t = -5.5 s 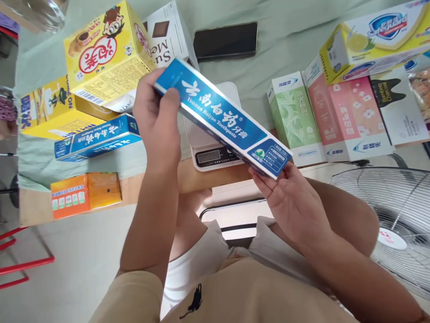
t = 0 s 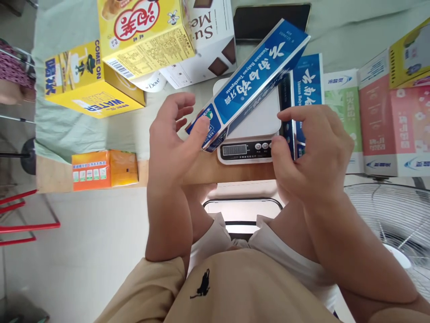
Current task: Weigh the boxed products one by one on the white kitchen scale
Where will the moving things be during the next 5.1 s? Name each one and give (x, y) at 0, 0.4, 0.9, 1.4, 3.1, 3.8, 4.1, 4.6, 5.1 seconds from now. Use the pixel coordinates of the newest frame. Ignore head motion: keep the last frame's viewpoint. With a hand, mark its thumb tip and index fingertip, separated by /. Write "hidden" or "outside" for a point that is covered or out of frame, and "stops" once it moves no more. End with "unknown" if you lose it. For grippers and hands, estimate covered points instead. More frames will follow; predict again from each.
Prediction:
blue Yunnan Baiyao toothpaste box: (249, 84) (246, 84) (248, 84) (248, 84) (356, 100) (353, 91) (360, 91) (358, 92) (352, 103)
left hand: (211, 117)/(199, 104) (212, 119)/(206, 107) (215, 138)/(207, 106) (210, 127)/(209, 110) outside/(350, 129) (410, 180)/(351, 137) (424, 181)/(383, 158) (404, 169)/(331, 125) (402, 154)/(393, 104)
right hand: (276, 136)/(271, 121) (240, 160)/(234, 139) (209, 185)/(213, 189) (217, 164)/(218, 140) (326, 175)/(337, 148) (349, 169)/(343, 138) (335, 176)/(347, 131) (331, 174)/(348, 131) (337, 188)/(358, 156)

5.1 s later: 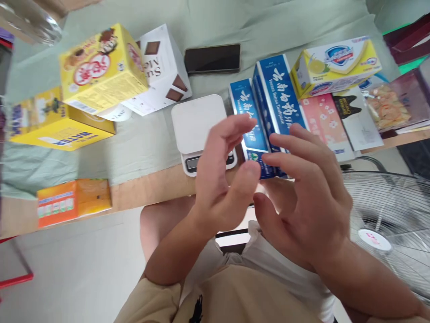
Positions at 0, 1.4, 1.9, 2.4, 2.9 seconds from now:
orange soap pack: (73, 201) (78, 198) (179, 120) (191, 119) (191, 119)
left hand: (260, 158)/(257, 124) outside (94, 113)/(145, 98) (135, 153)/(129, 111) (159, 150)/(157, 118)
right hand: (257, 187)/(256, 160) (107, 219)/(73, 187) (187, 149)/(175, 122) (205, 138)/(190, 90) (214, 138)/(209, 111)

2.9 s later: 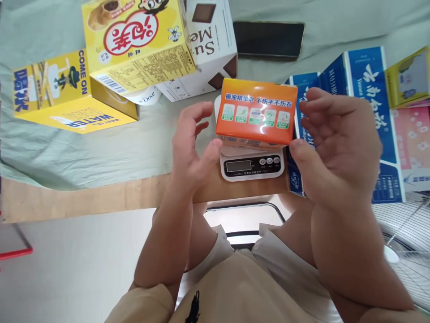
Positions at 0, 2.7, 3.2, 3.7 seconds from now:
orange soap pack: (257, 113) (409, 30) (408, 41) hidden
left hand: (219, 151)/(213, 107) (377, 36)/(385, 27) (375, 39)/(384, 23) unknown
right hand: (292, 144)/(300, 109) (394, 61)/(379, 18) (405, 30)/(386, 38) unknown

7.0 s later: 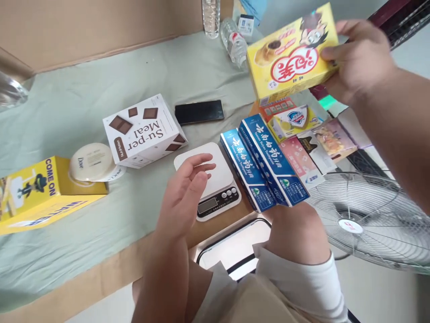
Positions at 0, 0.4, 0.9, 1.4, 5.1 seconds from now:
yellow cream puff box: (294, 54) (286, 78) (280, 97) stops
white Su-per Meal box: (143, 132) (143, 132) (143, 132) (150, 129) (303, 93)
left hand: (203, 167)/(211, 157) (204, 158)/(225, 159) (122, 165)/(129, 156) (104, 163)/(110, 147) (282, 69)/(278, 75)

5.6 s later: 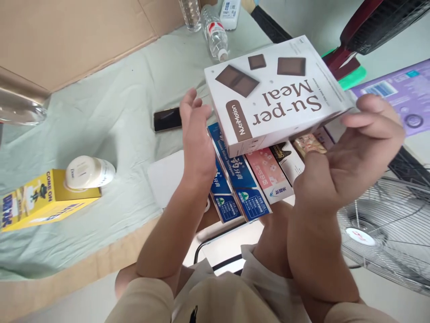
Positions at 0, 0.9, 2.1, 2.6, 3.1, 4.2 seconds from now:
cream Dove jar: (88, 173) (70, 191) (161, 194) (137, 206) (137, 206) (158, 141)
left hand: (205, 101)/(203, 96) (56, 209)/(71, 204) (127, 204)/(155, 188) (97, 219)/(127, 182) (102, 214)/(128, 183) (139, 199)/(145, 155)
right hand: (313, 154)/(338, 119) (100, 212)/(84, 189) (163, 210)/(156, 180) (166, 232)/(157, 204) (168, 221)/(146, 197) (170, 167)/(158, 120)

